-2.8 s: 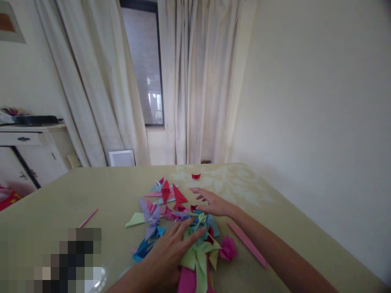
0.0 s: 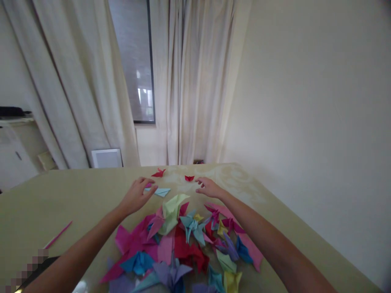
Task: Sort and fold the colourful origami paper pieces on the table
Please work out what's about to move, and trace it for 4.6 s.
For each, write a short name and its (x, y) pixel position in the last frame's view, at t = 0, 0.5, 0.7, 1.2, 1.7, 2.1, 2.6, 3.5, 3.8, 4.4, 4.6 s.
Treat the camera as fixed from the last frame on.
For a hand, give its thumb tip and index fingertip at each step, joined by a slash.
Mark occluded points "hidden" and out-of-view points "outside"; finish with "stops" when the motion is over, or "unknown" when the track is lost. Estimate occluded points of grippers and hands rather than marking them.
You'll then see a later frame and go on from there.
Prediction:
pink paper plane: (251, 249) (251, 249) (251, 249) (251, 249) (251, 249) (251, 249) (251, 249) (251, 249) (251, 249) outside outside
magenta paper crane: hidden hidden hidden hidden (200, 217) (218, 201) (233, 201) (231, 206) stops
green and yellow origami pair: (229, 272) (229, 272) (229, 272) (229, 272) (229, 272) (229, 272) (229, 272) (229, 272) (225, 267) (216, 258) (222, 245)
blue paper crane: (243, 251) (243, 251) (243, 251) (243, 251) (243, 251) (243, 251) (214, 232) (204, 239) (201, 241) stops
pile of colourful origami: (177, 248) (177, 248) (177, 248) (184, 249) (151, 237) (140, 238) stops
left hand: (156, 186)/(156, 184) (165, 180)/(163, 179) (162, 190)/(158, 192) (182, 216)/(181, 207) (193, 260)/(197, 234) (204, 244)/(207, 226) (209, 239)/(213, 235) (236, 252)/(238, 240) (236, 283)/(245, 268) (210, 269)/(218, 252) (220, 256)/(223, 239)
right hand: (195, 192)/(191, 181) (189, 185)/(189, 173) (178, 184)/(181, 183) (231, 211)/(227, 202) (192, 225)/(192, 214) (213, 202)/(211, 192) (230, 205)/(229, 200) (233, 200)/(227, 188) (236, 193)/(233, 182) outside outside/(249, 291)

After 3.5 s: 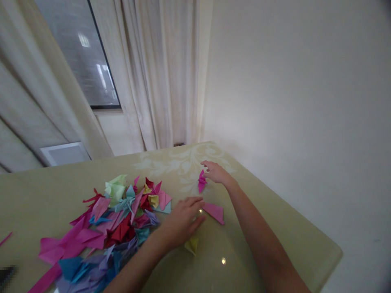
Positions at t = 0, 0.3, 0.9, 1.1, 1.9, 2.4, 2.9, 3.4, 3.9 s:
pink paper plane: (214, 212) (214, 212) (217, 248) (208, 271) (216, 269) stops
green and yellow origami pair: (192, 244) (187, 239) (179, 228) (179, 217) (212, 196) (212, 202) stops
blue paper crane: (174, 213) (171, 216) (171, 216) (171, 216) (171, 216) (185, 217) (206, 205) (208, 207) (208, 216)
left hand: (202, 218)/(205, 208) (202, 241)/(210, 228) (179, 237)/(187, 222) (185, 225)/(189, 210) (173, 209)/(177, 198) (183, 217)/(187, 219) (167, 199)/(172, 198) (153, 197)/(156, 202) (184, 203)/(186, 206)
right hand: (204, 175)/(200, 165) (205, 168)/(202, 159) (231, 256)/(222, 246) (220, 261)/(211, 245) (209, 201)/(209, 195) (215, 192)/(216, 184) (200, 210)/(203, 201) (203, 212)/(201, 201) (190, 216)/(191, 197)

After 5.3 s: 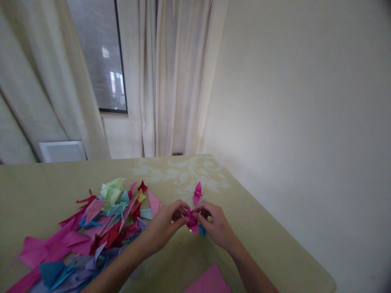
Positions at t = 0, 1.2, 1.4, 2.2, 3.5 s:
magenta paper crane: (192, 220) (212, 196) stops
pink paper plane: (154, 203) (191, 220) (201, 251) (195, 274) (185, 267)
light blue paper plane: (146, 214) (158, 217) (160, 217) (164, 207) (197, 267)
left hand: (187, 215)/(189, 213) (176, 207)/(180, 210) (154, 218)/(160, 214) (171, 206)/(172, 194) (191, 232)/(189, 234)
right hand: (194, 212)/(193, 214) (196, 220)/(198, 224) (202, 242)/(204, 244) (198, 272)/(199, 261) (190, 231)/(192, 234)

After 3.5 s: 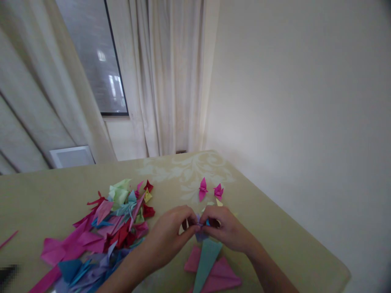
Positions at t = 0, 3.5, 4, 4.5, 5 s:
lavender paper crane: (199, 228) (233, 194) stops
pink paper plane: hidden (154, 185) (193, 225) (204, 264) (204, 264)
green paper crane: hidden (135, 221) (135, 221) (153, 216) (168, 212)
left hand: (198, 227)/(196, 229) (146, 192)/(145, 198) (189, 224)/(190, 232) (141, 209)/(142, 212) (159, 206)/(159, 211)

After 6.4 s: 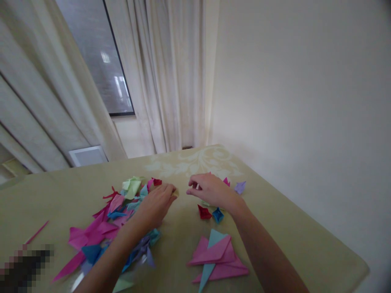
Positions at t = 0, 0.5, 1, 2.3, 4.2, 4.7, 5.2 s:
pale yellow paper crane: (175, 193) (189, 193) (208, 194) stops
light blue paper crane: hidden hidden hidden (162, 198) (196, 187) stops
black smartphone: (21, 270) (21, 270) (21, 270) (21, 270) outside outside outside
left hand: (174, 196)/(174, 195) (166, 190)/(168, 190) unknown
right hand: (189, 192)/(191, 191) (197, 192)/(197, 196) (215, 189)/(214, 192) (255, 181)/(254, 182) (205, 226)/(203, 227) (207, 224)/(206, 225) (207, 218)/(206, 217)

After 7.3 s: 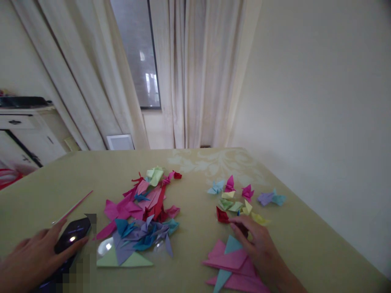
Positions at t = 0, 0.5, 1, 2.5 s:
right hand: (232, 225)/(227, 224) (231, 228)/(226, 226) (230, 233)/(225, 230) (228, 237)/(224, 232)

